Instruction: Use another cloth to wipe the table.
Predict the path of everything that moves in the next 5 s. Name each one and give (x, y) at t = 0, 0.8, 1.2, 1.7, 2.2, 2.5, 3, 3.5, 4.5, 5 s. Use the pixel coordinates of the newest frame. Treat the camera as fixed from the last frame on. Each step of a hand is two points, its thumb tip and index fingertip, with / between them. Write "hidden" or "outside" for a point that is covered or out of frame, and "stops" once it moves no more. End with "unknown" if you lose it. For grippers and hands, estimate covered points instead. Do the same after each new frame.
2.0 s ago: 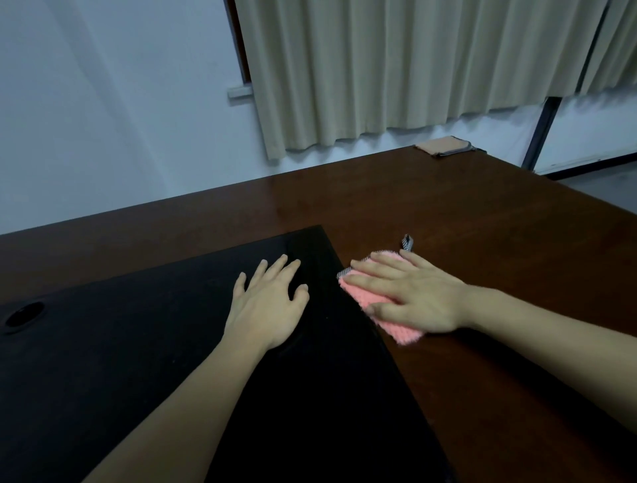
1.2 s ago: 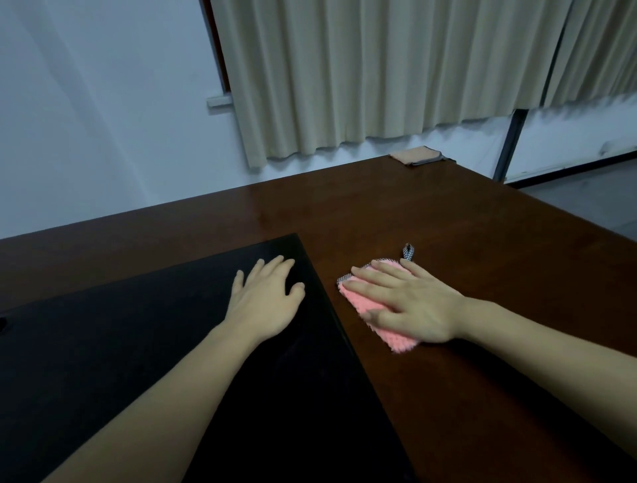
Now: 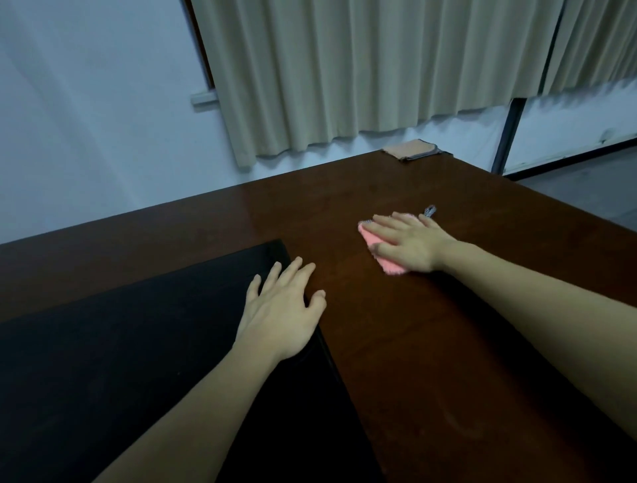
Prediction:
pink cloth with hanging loop: (394, 241) (427, 273) (428, 246) (454, 257) (458, 264) (487, 293) (468, 213) (510, 278) (562, 265) (536, 221)
left hand: (320, 285)/(312, 257) (339, 281)/(326, 253) (375, 273)/(364, 248) (375, 273)/(364, 247) (377, 274)/(365, 247) (398, 266)/(389, 241) (428, 262)/(420, 238) (428, 263)/(420, 238) (501, 260)/(475, 235) (502, 262)/(476, 236)
right hand: (371, 244)/(363, 221) (400, 278)/(383, 247) (403, 249)/(392, 224) (427, 259)/(411, 233) (430, 267)/(411, 239) (458, 301)/(429, 264) (444, 213)/(436, 196) (484, 283)/(455, 249) (532, 266)/(507, 236) (511, 220)/(495, 199)

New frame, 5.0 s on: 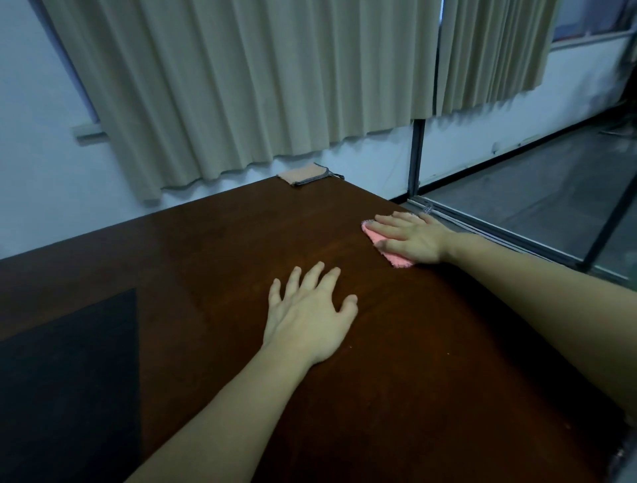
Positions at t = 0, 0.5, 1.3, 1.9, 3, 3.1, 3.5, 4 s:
pink cloth with hanging loop: (399, 239) (426, 264) (443, 287) (414, 250) (439, 295) (450, 326) (453, 263) (449, 325)
left hand: (355, 289)/(338, 262) (354, 290)/(338, 263) (354, 289)/(338, 263) (355, 291)/(340, 264) (363, 305)/(350, 275) (364, 305)/(350, 277) (363, 306)/(350, 276) (354, 309)/(345, 282)
right hand: (376, 240)/(364, 220) (402, 267)/(391, 246) (412, 293)/(396, 260) (386, 254)/(382, 230) (408, 301)/(396, 266) (416, 335)/(397, 291) (422, 267)/(418, 241) (415, 331)/(403, 287)

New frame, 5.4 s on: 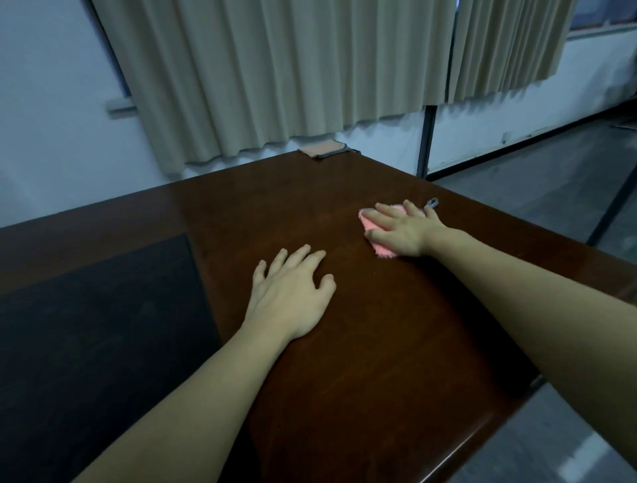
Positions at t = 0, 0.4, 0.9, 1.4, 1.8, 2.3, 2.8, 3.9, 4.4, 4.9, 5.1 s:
pink cloth with hanging loop: (388, 229) (378, 287) (357, 252) (325, 319) (314, 260) (306, 331) (298, 271) (265, 336) (245, 276) (199, 368) (200, 339)
left hand: (331, 269)/(323, 245) (330, 269)/(320, 241) (277, 285)/(272, 257) (235, 305)/(230, 276) (233, 306)/(230, 278) (233, 307)/(229, 277) (230, 308)/(228, 279) (194, 319)/(201, 290) (121, 339)/(129, 308) stops
right hand: (365, 232)/(363, 210) (350, 293)/(338, 259) (331, 257)/(331, 229) (291, 332)/(278, 290) (285, 266)/(286, 237) (275, 344)/(261, 298) (269, 279)/(269, 248) (231, 347)/(220, 305) (213, 282)/(219, 253) (158, 389)/(150, 337) (164, 354)/(159, 310)

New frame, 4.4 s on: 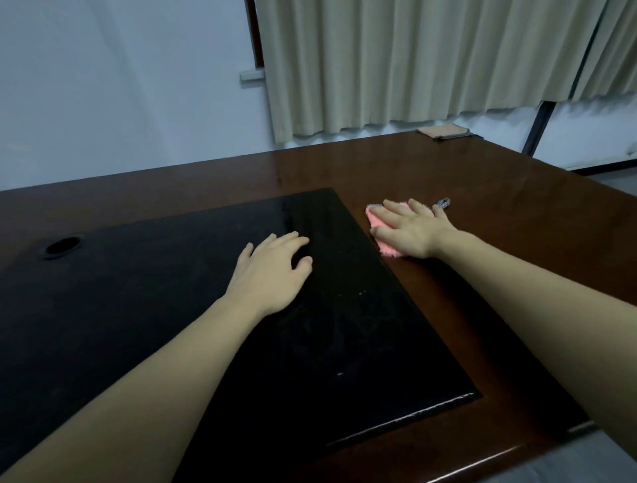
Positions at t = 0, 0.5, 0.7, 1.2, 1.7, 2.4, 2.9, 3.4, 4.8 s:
pink cloth with hanging loop: (395, 228) (379, 286) (372, 267) (359, 264) (337, 256) (297, 306) (293, 245) (276, 304) (209, 280)
left hand: (308, 254)/(307, 234) (306, 254)/(306, 233) (307, 254)/(307, 233) (305, 254)/(305, 233) (234, 259)/(233, 238) (230, 263)/(231, 241) (230, 264)/(231, 242) (191, 270)/(196, 245) (138, 289)/(144, 262)
right hand: (372, 227)/(370, 205) (351, 292)/(336, 256) (347, 270)/(336, 238) (331, 269)/(322, 237) (313, 260)/(306, 230) (267, 320)/(252, 278) (266, 249)/(267, 223) (245, 314)/(233, 275) (177, 288)/(177, 255)

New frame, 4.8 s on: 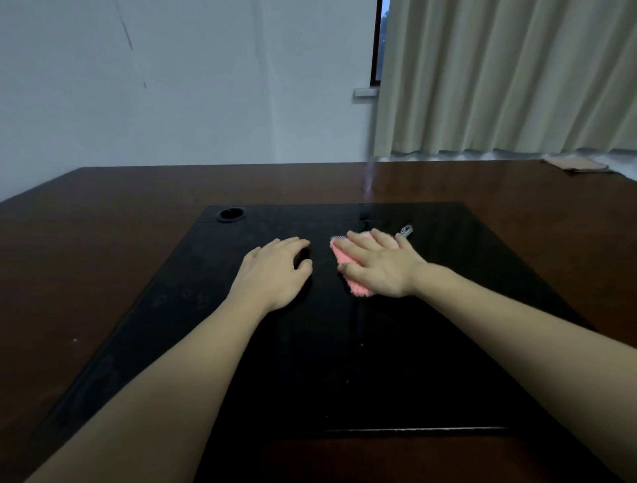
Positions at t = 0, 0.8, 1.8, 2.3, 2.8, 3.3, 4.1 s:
pink cloth with hanging loop: (363, 262) (340, 247) (305, 256) (282, 307) (264, 256) (238, 304) (191, 310)
left hand: (307, 257)/(307, 236) (250, 265)/(253, 246) (185, 276)/(192, 256) (186, 273)/(194, 253) (185, 273)/(194, 253) (134, 272)/(143, 253) (118, 280)/(128, 258)
right hand: (339, 263)/(335, 236) (317, 249)/(316, 226) (279, 260)/(274, 235) (253, 318)/(235, 282) (236, 261)/(233, 236) (205, 315)/(191, 279) (154, 323)/(142, 287)

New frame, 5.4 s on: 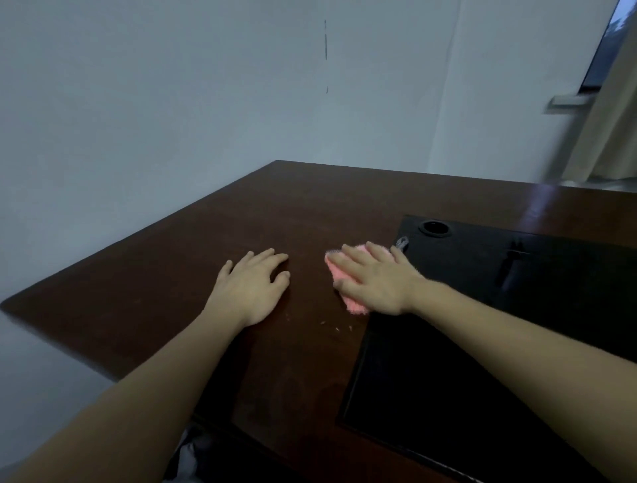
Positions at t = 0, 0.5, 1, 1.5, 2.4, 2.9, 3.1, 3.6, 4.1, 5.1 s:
pink cloth with hanging loop: (360, 277) (346, 278) (334, 309) (314, 247) (301, 282) (303, 278) (288, 293) (231, 245) (223, 269) (196, 250)
left hand: (287, 269)/(286, 251) (287, 269)/(286, 249) (275, 266)/(275, 250) (234, 266)/(235, 249) (257, 255)/(255, 238) (339, 279)/(334, 251) (320, 298)/(321, 263) (262, 239)/(253, 221) (256, 271)/(260, 245) (233, 244)/(229, 229)
right hand: (334, 279)/(328, 250) (320, 279)/(314, 250) (304, 317)/(293, 279) (290, 248)/(291, 228) (318, 264)/(320, 245) (367, 272)/(369, 252) (330, 254)/(331, 236) (302, 251)/(301, 236) stops

